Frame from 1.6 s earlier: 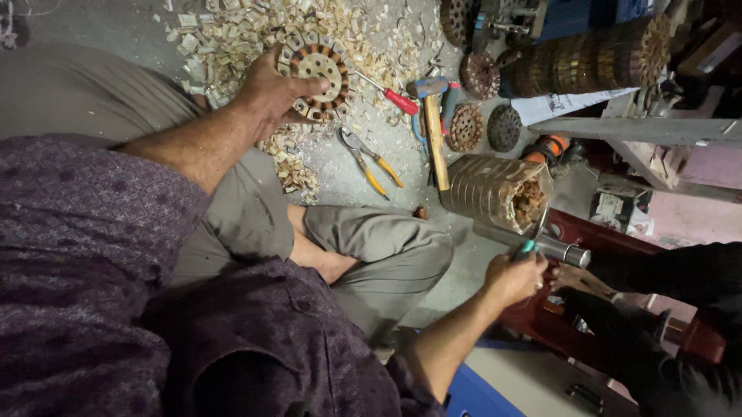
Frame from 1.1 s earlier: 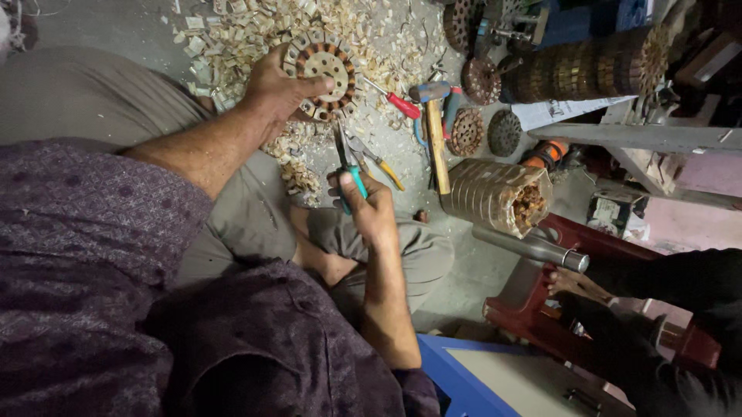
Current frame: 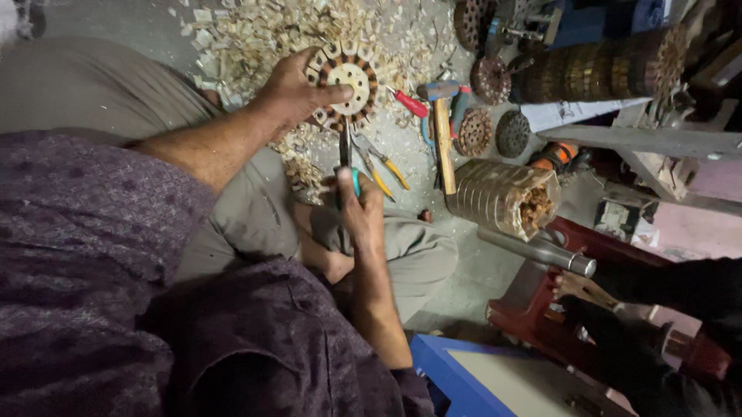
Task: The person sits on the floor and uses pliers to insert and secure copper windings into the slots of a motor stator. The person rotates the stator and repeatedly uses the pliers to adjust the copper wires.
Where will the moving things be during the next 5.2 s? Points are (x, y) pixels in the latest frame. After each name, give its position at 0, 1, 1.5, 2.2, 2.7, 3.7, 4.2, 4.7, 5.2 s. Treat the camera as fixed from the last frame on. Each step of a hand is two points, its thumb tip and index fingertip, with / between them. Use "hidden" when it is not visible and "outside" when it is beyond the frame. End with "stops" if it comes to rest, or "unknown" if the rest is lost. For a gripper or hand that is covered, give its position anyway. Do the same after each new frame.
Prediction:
round motor stator with copper windings: (343, 87) (352, 103) (356, 107) (344, 104) (329, 93) (322, 79) (320, 77) stops
teal-handled needle-nose pliers: (348, 166) (338, 189) (346, 194) (331, 172) (466, 211) (438, 172) (409, 134) (396, 143) (396, 143)
yellow-handled pliers: (376, 161) (376, 161) (376, 161) (376, 161) (376, 161) (376, 161) (370, 151) (356, 148) (354, 139)
left hand: (350, 95)/(340, 62) (353, 100)/(355, 72) (352, 103)/(354, 74) (348, 108)/(335, 65) (338, 93)/(322, 68) (326, 93)/(317, 56) (315, 107)/(315, 59) (312, 108)/(320, 46) (315, 101)/(313, 58)
right hand: (344, 173)/(331, 188) (362, 178)/(345, 206) (361, 187)/(342, 207) (343, 170)/(323, 185) (454, 208)/(459, 212) (429, 181)/(440, 182) (368, 167)/(386, 156) (355, 161)/(364, 156) (345, 156)/(351, 160)

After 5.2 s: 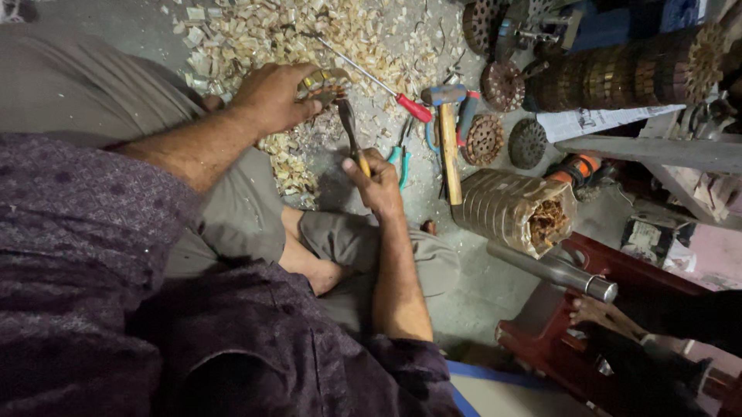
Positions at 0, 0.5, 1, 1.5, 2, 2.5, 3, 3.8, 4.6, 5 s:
round motor stator with copper windings: (321, 85) (322, 87) (322, 92) (324, 93) (324, 101) (325, 102) (324, 97) stops
yellow-handled pliers: (355, 145) (344, 143) (341, 142) (335, 140) (333, 142) (331, 142) (336, 144) (337, 143) (326, 148) (332, 143)
left hand: (318, 110)/(316, 69) (314, 108)/(323, 74) (313, 108)/(329, 78) (310, 109)/(326, 82) (312, 116)/(328, 89) (311, 117)/(331, 92) (310, 108)/(320, 84) (314, 108)/(330, 76) stops
right hand: (346, 164)/(351, 168) (335, 164)/(334, 149) (339, 165)/(341, 155) (329, 152)/(333, 148) (333, 151)/(344, 146) (310, 150)/(324, 157) (318, 149)/(328, 161) (337, 160)/(350, 151) (335, 164)/(331, 165) (338, 165)/(334, 152)

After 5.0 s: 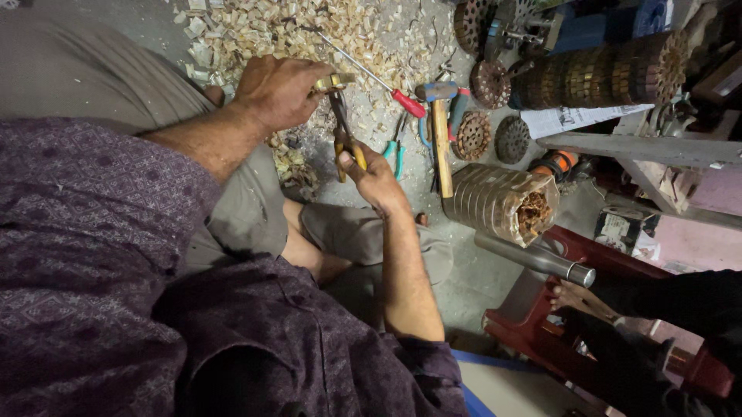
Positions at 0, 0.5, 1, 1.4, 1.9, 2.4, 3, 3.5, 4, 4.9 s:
right hand: (341, 156)/(337, 143) (340, 148)/(351, 126) (319, 146)/(337, 156) (333, 140)/(354, 144) (338, 148)/(351, 168) (349, 150)/(358, 144) (345, 154)/(340, 153) (344, 156)/(341, 148) (343, 150)/(350, 137) (329, 141)/(342, 145)

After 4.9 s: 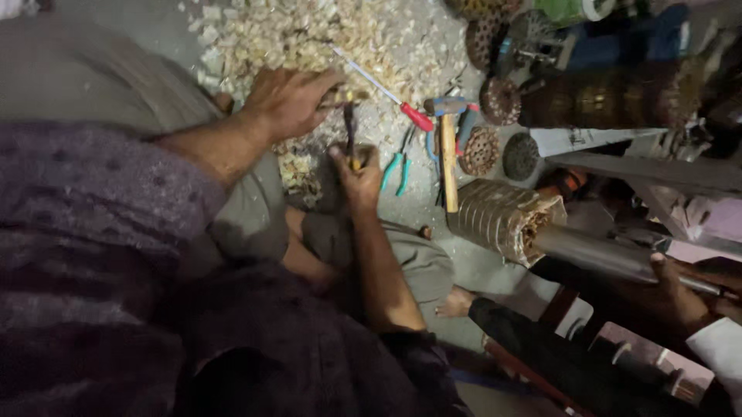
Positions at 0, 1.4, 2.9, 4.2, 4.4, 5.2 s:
left hand: (322, 109)/(341, 65) (329, 113)/(333, 84) (320, 110)/(332, 78) (315, 111)/(329, 83) (315, 108)/(331, 83) (317, 104)/(322, 79)
right hand: (334, 149)/(346, 153) (348, 167)/(346, 155) (353, 160)/(357, 151) (345, 152)/(349, 140) (335, 150)/(340, 151) (350, 156)/(358, 150)

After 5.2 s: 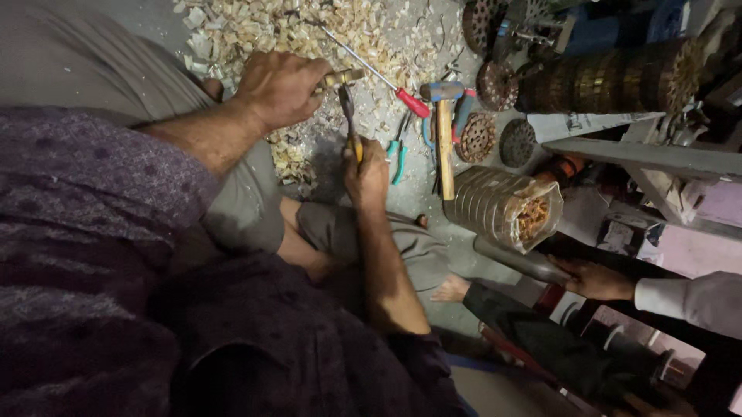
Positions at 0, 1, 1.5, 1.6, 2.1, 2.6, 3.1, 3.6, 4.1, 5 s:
round motor stator with copper windings: (339, 79) (336, 82) (336, 89) stops
yellow-handled pliers: (352, 131) (343, 137) (344, 138) (341, 138) (339, 140) (334, 138) (348, 139) (343, 144) (341, 141) (340, 137)
right hand: (348, 150)/(357, 144) (338, 157)/(337, 139) (342, 153)/(343, 143) (341, 151)/(348, 136) (323, 152)/(327, 158) (315, 150)/(329, 149) (343, 156)/(349, 147) (338, 160)/(333, 159) (339, 160)/(337, 154) (320, 140)/(335, 157)

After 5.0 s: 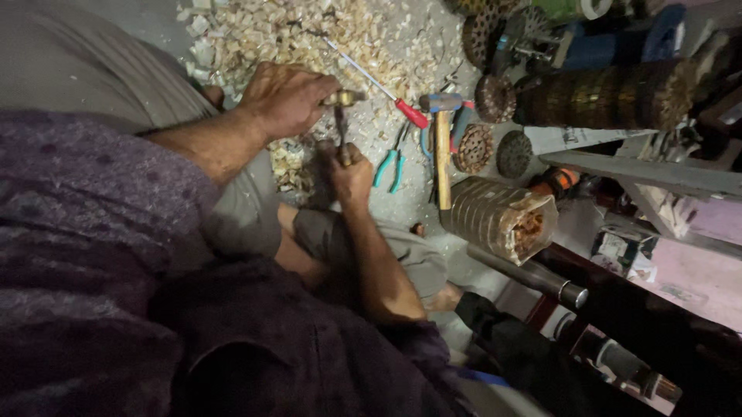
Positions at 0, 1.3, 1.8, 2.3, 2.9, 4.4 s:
round motor stator with copper windings: (341, 97) (339, 93) (342, 97) (343, 98) (340, 87) (338, 82)
left hand: (317, 110)/(333, 88) (316, 108)/(328, 83) (312, 111)/(332, 86) (303, 106)/(326, 95) (326, 103)/(335, 67) (323, 104)/(332, 69)
right hand: (324, 146)/(338, 162) (340, 168)/(338, 155) (345, 160)/(347, 152) (322, 154)/(336, 159) (340, 148)/(345, 170) (340, 150)/(350, 158)

